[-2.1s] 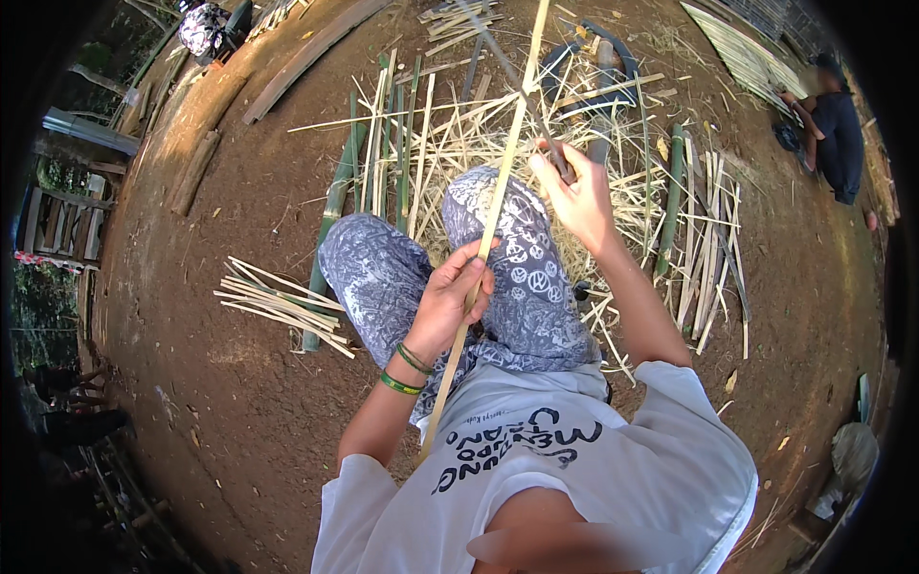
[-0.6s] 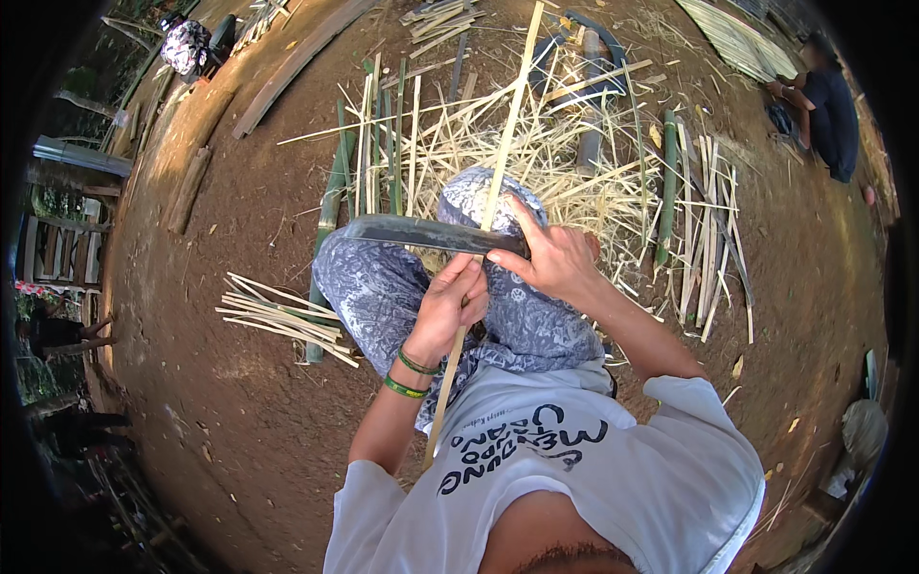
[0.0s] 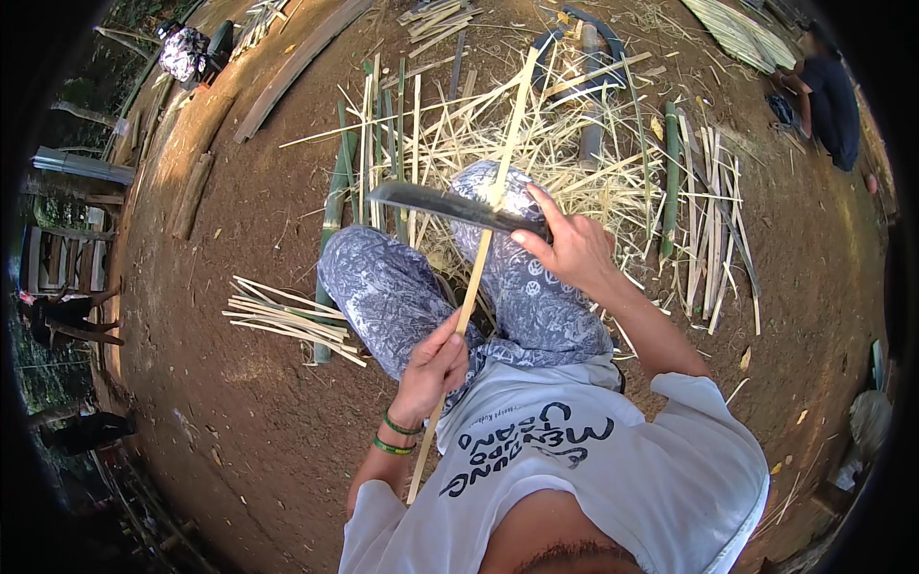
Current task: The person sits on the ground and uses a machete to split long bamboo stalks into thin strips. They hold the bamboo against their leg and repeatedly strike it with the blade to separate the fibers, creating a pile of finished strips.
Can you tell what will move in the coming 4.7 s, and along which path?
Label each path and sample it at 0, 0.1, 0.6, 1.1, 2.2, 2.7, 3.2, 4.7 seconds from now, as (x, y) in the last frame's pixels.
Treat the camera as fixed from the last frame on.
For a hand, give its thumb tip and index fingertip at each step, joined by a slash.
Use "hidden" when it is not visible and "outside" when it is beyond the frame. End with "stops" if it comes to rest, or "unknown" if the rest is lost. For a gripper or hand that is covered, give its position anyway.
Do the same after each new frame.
machete with wooden handle: (481, 215) (506, 167) (480, 241) (478, 239) (596, 97) (501, 138) (475, 230) (484, 245)
long thin bamboo strip with one green side: (477, 273) (488, 280) (494, 234) (486, 263) (482, 311) (494, 264) (491, 242) (478, 302)
left hand: (458, 338)/(466, 304) (454, 371)/(463, 340) (486, 276)/(494, 252) (475, 322)/(480, 291) (455, 408)/(461, 384) (476, 331)/(483, 311) (492, 247)/(506, 251) (477, 322)/(491, 316)
right hand: (513, 242)/(537, 185) (543, 202)/(561, 171) (510, 258)/(525, 196) (505, 261)/(529, 193) (614, 145)/(614, 148) (515, 205)/(526, 196) (510, 254)/(522, 191) (515, 261)/(534, 191)

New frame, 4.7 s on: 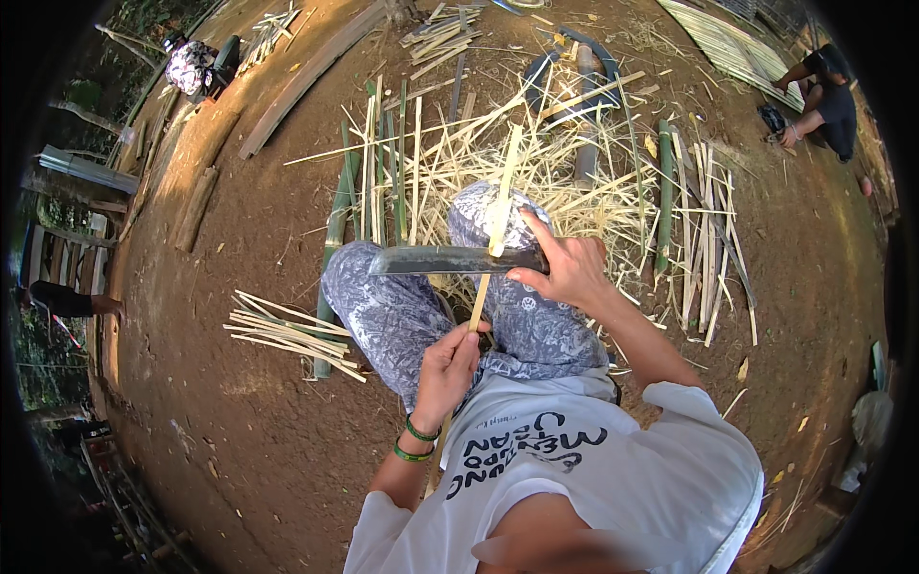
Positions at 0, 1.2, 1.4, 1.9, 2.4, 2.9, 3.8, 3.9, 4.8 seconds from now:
machete with wooden handle: (481, 261) (453, 119) (433, 116) (524, 77) (584, 82) (679, 90) (606, 86) stops
long thin bamboo strip with one green side: (475, 316) (450, 296) (437, 297) (408, 329) (418, 328) (380, 352) (475, 327) (466, 328) (462, 328)
left hand: (474, 335)/(488, 329) (454, 311)/(466, 292) (435, 300)/(447, 286) (416, 314)/(421, 301) (426, 320)/(430, 308) (382, 338)/(395, 328) (475, 325)/(491, 328) (470, 319)/(485, 324) (469, 316)/(481, 321)
right hand: (510, 276)/(528, 209) (467, 199)/(481, 207) (460, 190)/(478, 192) (532, 143)/(530, 148) (583, 134)/(576, 135) (657, 92)/(653, 104) (572, 136)/(573, 132) (574, 136)/(572, 128) (572, 138)/(572, 138)

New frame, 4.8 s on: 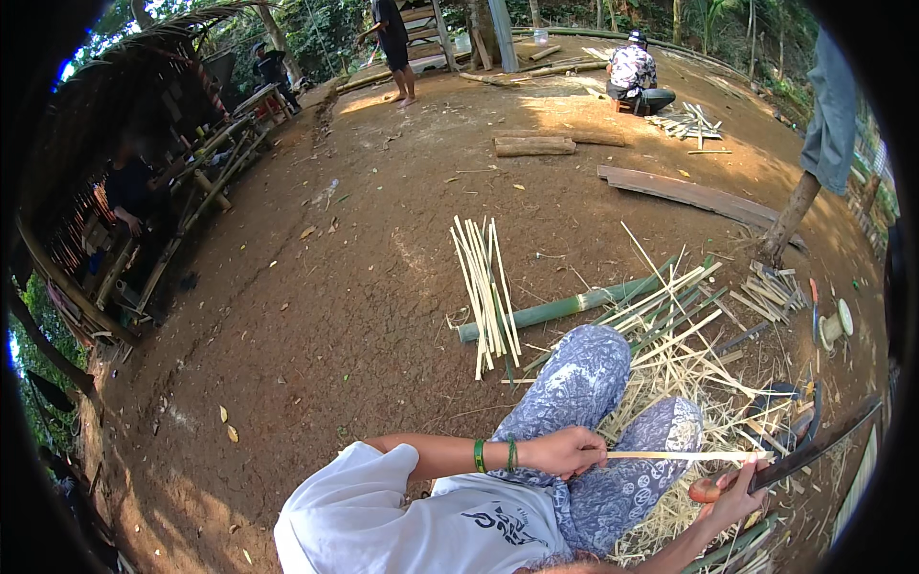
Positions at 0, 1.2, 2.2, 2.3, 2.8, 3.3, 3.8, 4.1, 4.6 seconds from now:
machete with wooden handle: (797, 459) (790, 469) (725, 430) (724, 427) (647, 442) (645, 441) (650, 441) (653, 443) (773, 493)
long thin bamboo strip with one green side: (586, 455) (587, 453) (645, 421) (645, 422) (641, 443) (634, 449) (608, 453) (578, 455) (567, 462)
left hand: (603, 457)/(598, 468) (602, 455)/(595, 466) (624, 423)/(625, 442) (627, 425)/(630, 443) (640, 448)/(658, 432) (637, 448)/(656, 444) (598, 458)/(620, 449) (559, 459)/(583, 451) (544, 469)/(564, 462)
right hand: (755, 458)/(755, 458) (745, 469)/(752, 460) (697, 478)/(702, 466) (695, 479)/(700, 466) (642, 467)/(689, 447) (638, 465)/(688, 445) (640, 469)/(690, 454) (646, 472)/(695, 455) (750, 516)/(750, 513)

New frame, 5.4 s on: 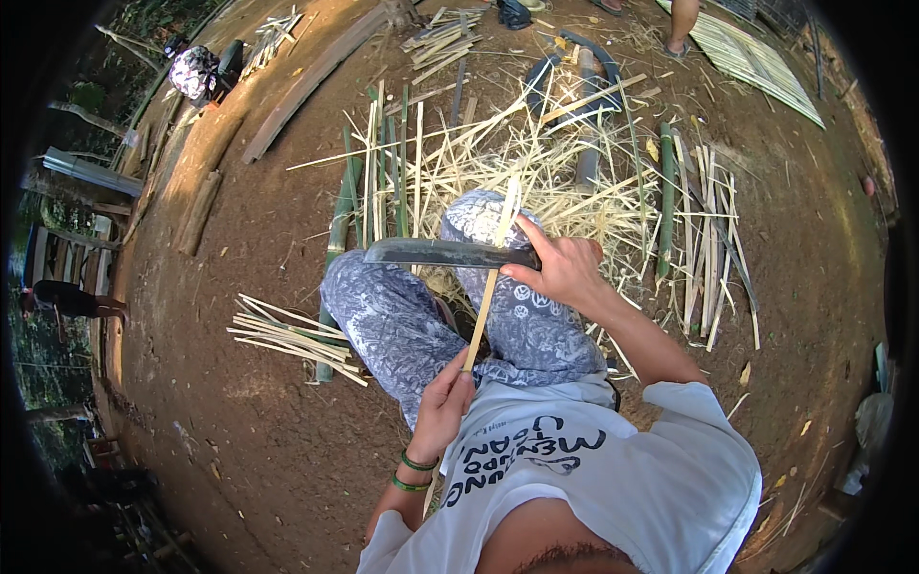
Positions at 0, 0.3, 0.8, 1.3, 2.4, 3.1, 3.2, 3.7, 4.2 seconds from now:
machete with wooden handle: (477, 255) (520, 180) (518, 149) (538, 65) (545, 146) (478, 251) (478, 257) (480, 272) (643, 113)
long thin bamboo strip with one green side: (471, 356) (459, 384) (449, 368) (396, 272) (461, 311) (470, 318) (469, 323) (467, 343) (454, 377)
left hand: (467, 377)/(469, 347) (456, 404)/(459, 378) (447, 392)/(446, 366) (362, 337)/(359, 326) (470, 294)/(489, 296) (483, 292)/(496, 286) (480, 300)/(493, 295) (474, 340)/(486, 333) (458, 384)/(470, 376)
right hand: (504, 276)/(521, 216) (552, 207)/(568, 183) (536, 208)/(539, 189) (505, 125)/(496, 98) (550, 155)/(535, 145) (500, 271)/(521, 208) (499, 275)/(520, 211) (505, 289)/(524, 222) (658, 154)/(663, 144)

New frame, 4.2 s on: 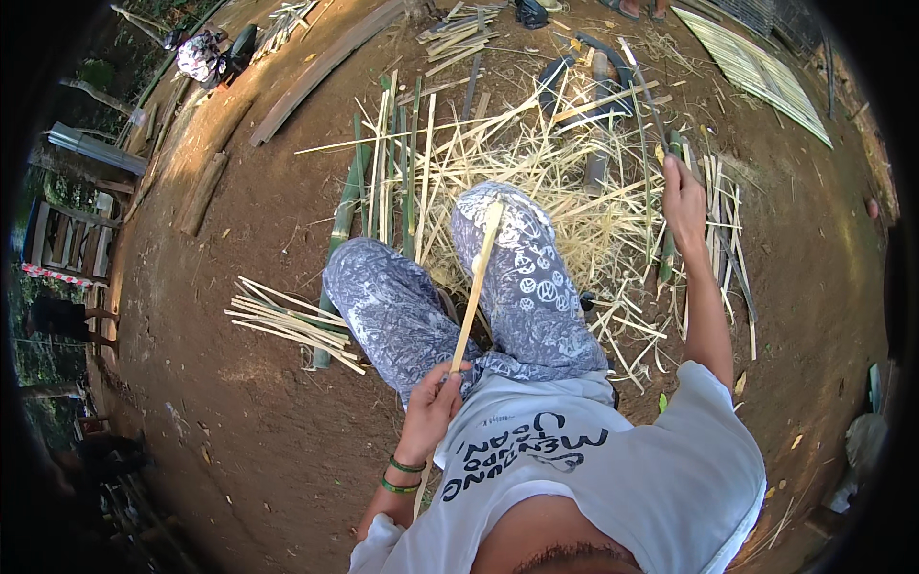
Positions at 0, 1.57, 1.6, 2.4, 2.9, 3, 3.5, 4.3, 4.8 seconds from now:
machete with wooden handle: (653, 118) (544, 165) (523, 185) (491, 225) (489, 232) (482, 230) (484, 237) (481, 247) (479, 249)
long thin bamboo strip with one green side: (454, 370) (468, 359) (471, 353) (491, 308) (487, 305) (487, 300) (481, 319) (481, 326) (470, 341)
left hand: (458, 377)/(470, 370) (475, 360)/(485, 353) (478, 355)/(487, 347) (496, 298)/(508, 306) (495, 289)/(508, 294) (497, 290)/(509, 292) (494, 290)/(504, 296) (489, 306)/(499, 314) (479, 322)/(487, 330)
right hand: (666, 159)/(671, 149) (576, 205)/(582, 183) (563, 222)/(570, 194) (525, 247)/(533, 200) (526, 252)/(532, 203) (521, 254)/(530, 203) (513, 259)/(526, 209) (508, 264)/(528, 210) (504, 269)/(528, 216)

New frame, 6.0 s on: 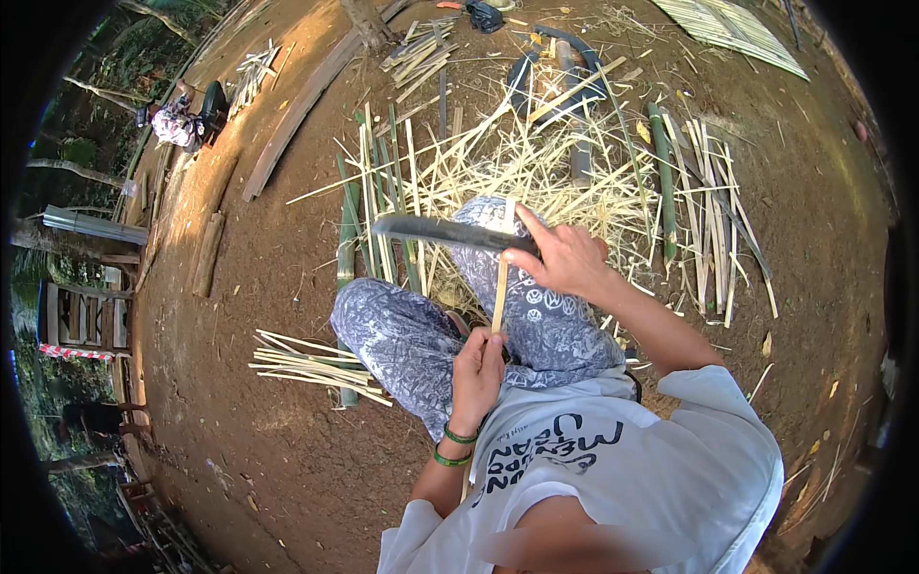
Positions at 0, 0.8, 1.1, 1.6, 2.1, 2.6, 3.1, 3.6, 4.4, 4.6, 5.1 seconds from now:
machete with wooden handle: (482, 240) (482, 254) (480, 256) (517, 171) (488, 66) (607, 7) outside (593, 13) (551, 38) (532, 56) (545, 119)
long thin bamboo strip with one green side: (491, 356) (490, 357) (482, 377) (464, 409) (408, 277) (390, 198) (297, 163) (368, 156) (281, 168) (282, 187) (276, 233)
left hand: (499, 336)/(507, 343) (495, 338)/(505, 341) (487, 361)/(497, 365) (466, 402)/(475, 405) (403, 297)/(390, 284) (302, 326)/(307, 334) (277, 239)/(275, 258) (302, 231)/(293, 240) (277, 214)/(287, 223) (281, 219)/(292, 231) (294, 249)/(295, 252)
right hand: (511, 254)/(525, 205) (508, 271)/(520, 208) (506, 273)/(520, 207) (545, 222)/(548, 196) (486, 157)/(486, 156) (552, 18)/(557, 17) (499, 5)/(506, 1) (559, 16)/(565, 14) (529, 35)/(532, 41) (517, 60)/(519, 62) (548, 135)/(550, 138)

